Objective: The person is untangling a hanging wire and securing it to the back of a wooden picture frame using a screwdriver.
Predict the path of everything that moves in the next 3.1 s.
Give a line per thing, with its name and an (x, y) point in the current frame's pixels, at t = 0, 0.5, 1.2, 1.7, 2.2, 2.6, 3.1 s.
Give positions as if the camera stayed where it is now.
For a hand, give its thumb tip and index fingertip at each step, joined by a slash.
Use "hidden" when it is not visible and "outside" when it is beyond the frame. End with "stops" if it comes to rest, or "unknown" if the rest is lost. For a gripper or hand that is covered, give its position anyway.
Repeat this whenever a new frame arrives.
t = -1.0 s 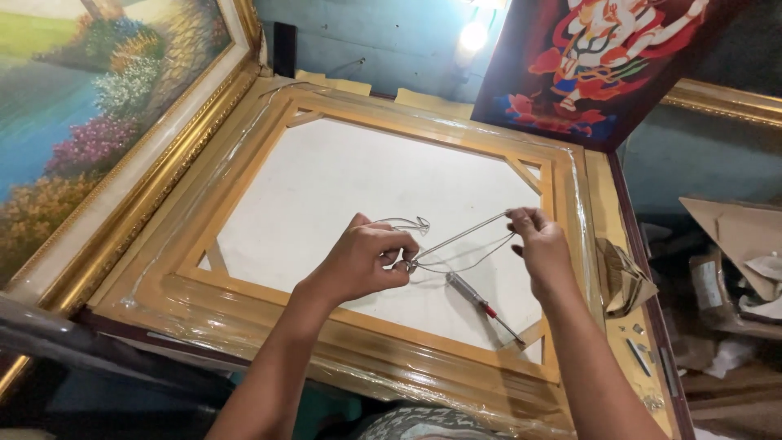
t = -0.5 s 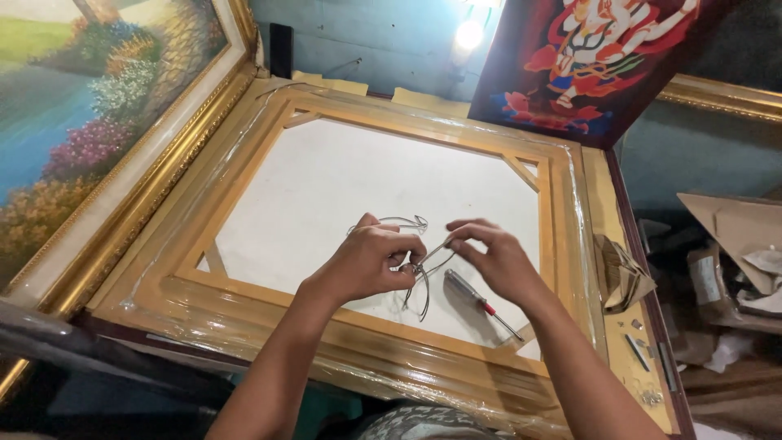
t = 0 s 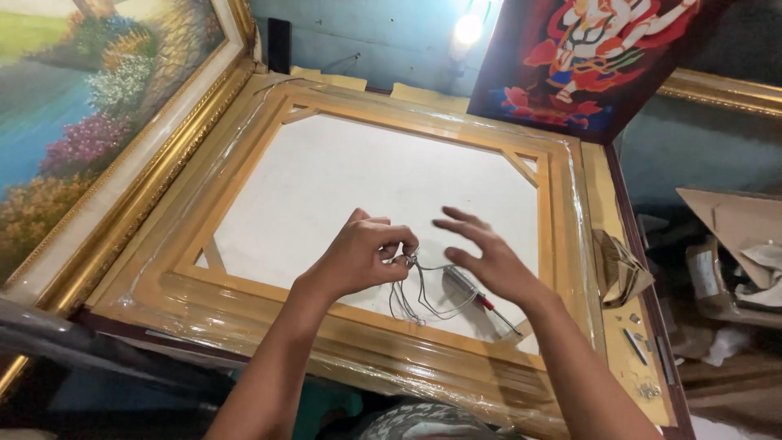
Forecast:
thin grey hanging wire: (418, 279) (438, 264) (446, 266) (448, 256) (450, 264) (442, 265) (441, 261)
left hand: (403, 263)/(404, 259) (398, 271)/(397, 266) (402, 266)/(403, 261) (435, 257)/(432, 240) (436, 266)/(440, 240) (427, 263)/(428, 233) (427, 261)/(432, 241)
right hand: (443, 251)/(433, 221) (510, 239)/(506, 236) (477, 243)/(475, 233) (435, 258)/(437, 241) (447, 268)/(454, 260) (442, 270)/(439, 239) (442, 260)/(440, 249)

